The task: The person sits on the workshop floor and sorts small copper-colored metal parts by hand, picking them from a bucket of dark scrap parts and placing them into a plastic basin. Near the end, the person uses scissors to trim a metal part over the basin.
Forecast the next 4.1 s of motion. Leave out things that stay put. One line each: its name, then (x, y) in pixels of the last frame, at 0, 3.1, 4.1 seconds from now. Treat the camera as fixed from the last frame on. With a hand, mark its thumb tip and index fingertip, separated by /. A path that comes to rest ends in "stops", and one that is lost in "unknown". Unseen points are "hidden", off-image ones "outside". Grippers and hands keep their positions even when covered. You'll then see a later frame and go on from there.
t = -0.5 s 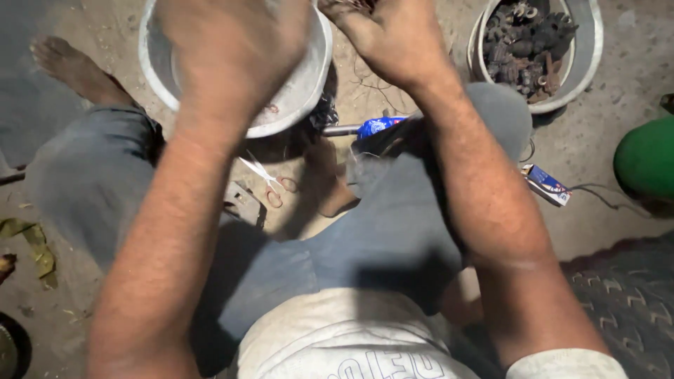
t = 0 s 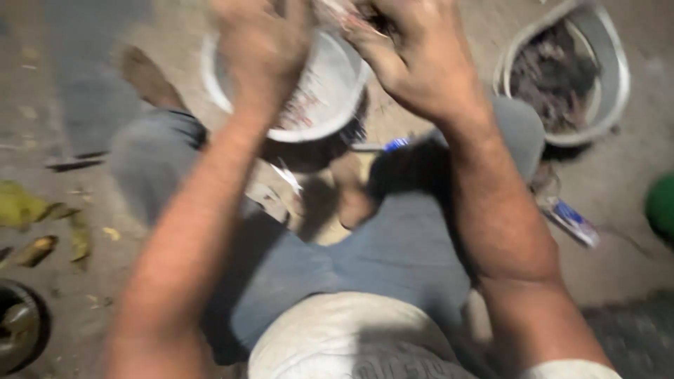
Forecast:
left hand: outside/(289, 18) outside (291, 84)/(289, 38)
right hand: (352, 32)/(362, 12) (302, 32)/(298, 20) (267, 82)/(258, 19)

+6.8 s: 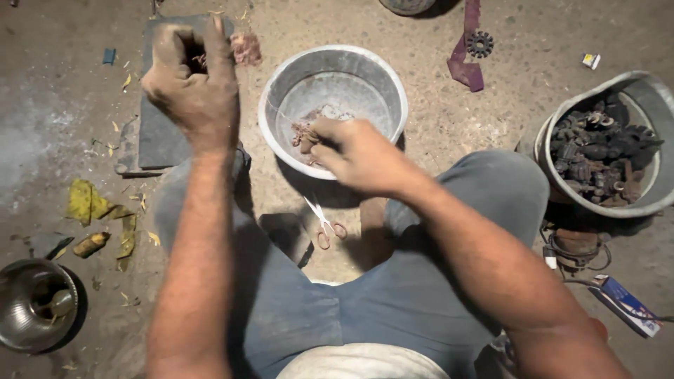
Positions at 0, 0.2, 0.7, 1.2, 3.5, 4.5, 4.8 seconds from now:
bundle of copper wire: (226, 53) (327, 148) (310, 96) (353, 128) hidden hidden hidden
left hand: (217, 22)/(207, 53) (311, 111)/(301, 124) (301, 64)/(292, 90) (334, 84)/(332, 112) (323, 90)/(321, 100) unknown
right hand: (322, 152)/(313, 147) (346, 95)/(334, 89) (304, 133)/(304, 131) (347, 90)/(334, 104) unknown

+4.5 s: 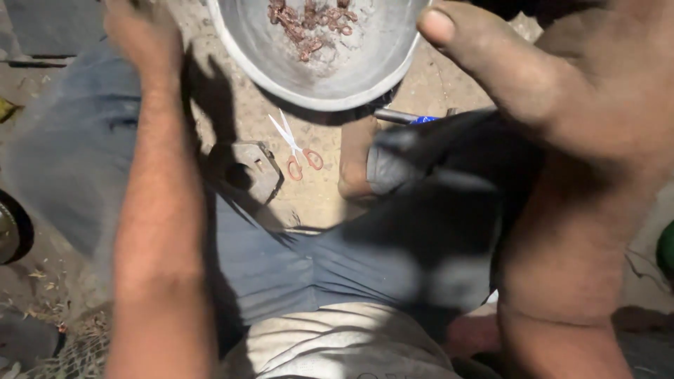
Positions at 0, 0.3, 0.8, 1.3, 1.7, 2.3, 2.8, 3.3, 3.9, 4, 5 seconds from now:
round light gray basin: (316, 21) (316, 21) (316, 21) (316, 21) outside outside stops
right hand: (441, 56)/(450, 12) (385, 12)/outside outside (299, 70)/(293, 40) (313, 114)/(313, 101) outside outside outside outside outside outside

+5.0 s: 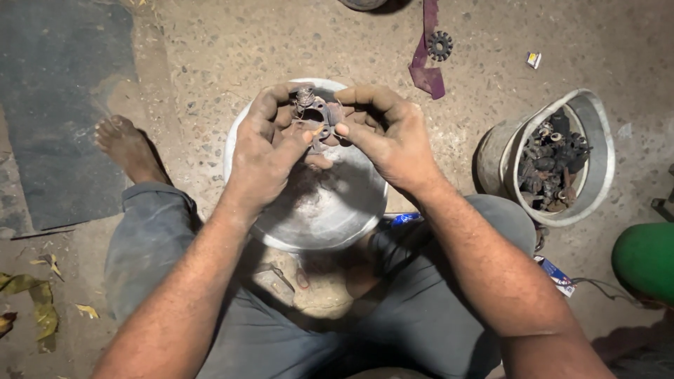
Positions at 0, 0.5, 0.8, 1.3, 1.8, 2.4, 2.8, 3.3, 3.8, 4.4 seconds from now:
small metal stator with copper windings: (315, 119) (315, 117) (309, 119) (300, 120) (319, 143) (300, 110) (294, 125) (273, 117) (308, 148) (302, 136)
left hand: (308, 129)/(302, 86) (302, 128)/(305, 91) (294, 112)/(295, 104) (318, 131)/(299, 117) (318, 148)/(312, 145) (300, 112)/(295, 99) (292, 113)/(297, 115) (270, 105)/(271, 109) (298, 122)/(302, 123) (298, 125)/(297, 121)
right hand: (342, 129)/(341, 99) (340, 129)/(339, 100) (334, 137)/(340, 111) (341, 120)/(348, 106) (336, 131)/(334, 114) (350, 114)/(354, 113) (349, 126)/(350, 123) (360, 127)/(364, 127) (332, 139)/(316, 119) (334, 135)/(332, 134)

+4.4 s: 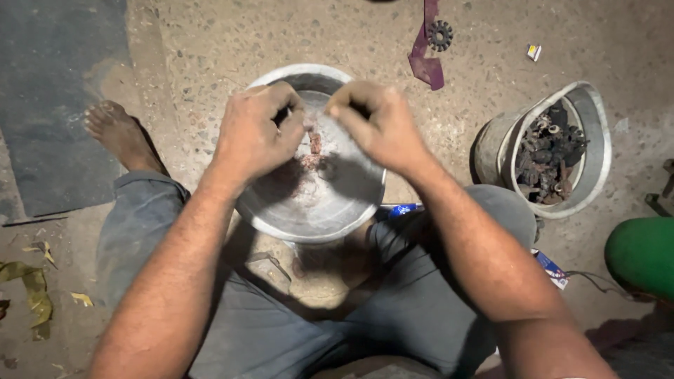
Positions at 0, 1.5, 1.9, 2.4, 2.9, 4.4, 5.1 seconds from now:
small metal stator with copper windings: (299, 122) (290, 121) (298, 130) (286, 122) (300, 134) (290, 124) (304, 135)
left hand: (295, 110)/(294, 106) (287, 104)/(288, 103) (295, 115)/(298, 111) (285, 103)/(285, 98) (305, 125)/(305, 122) (295, 113)/(295, 109) (309, 127)/(310, 118)
right hand: (332, 121)/(330, 121) (349, 142)/(349, 142) (333, 142)/(321, 105) (337, 145)/(333, 145) (343, 130)/(337, 105) (330, 149)/(330, 149) (344, 128)/(341, 113)

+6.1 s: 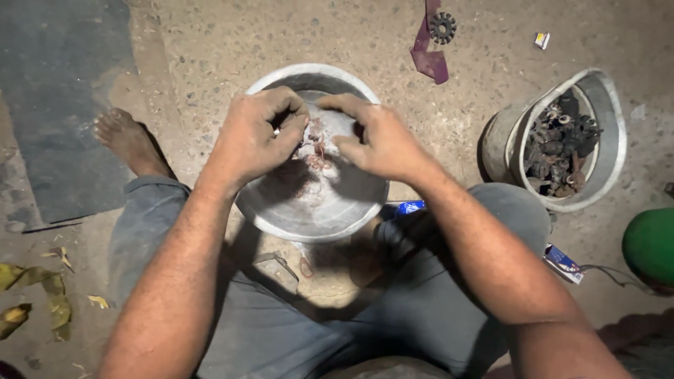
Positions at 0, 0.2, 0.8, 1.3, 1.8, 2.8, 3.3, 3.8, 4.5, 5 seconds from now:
small metal stator with copper windings: (300, 133) (306, 138) (288, 131) (302, 133) (286, 128) (284, 126) (301, 141) (313, 152) (290, 127) (302, 137)
left hand: (303, 118)/(302, 115) (303, 122)/(303, 117) (295, 113)/(293, 107) (298, 122)/(299, 115) (290, 113)/(289, 107) (292, 111)/(292, 109) (299, 124)/(299, 119) (306, 140)/(307, 132) (289, 113)/(289, 110) (304, 129)/(305, 119)
right hand: (337, 144)/(322, 109) (324, 139)/(314, 125) (340, 158)/(341, 158) (319, 140)/(310, 134) (335, 145)/(336, 141) (342, 131)/(334, 131) (319, 154)/(304, 131) (323, 141)/(328, 145) (344, 166)/(339, 156) (324, 143)/(311, 136)

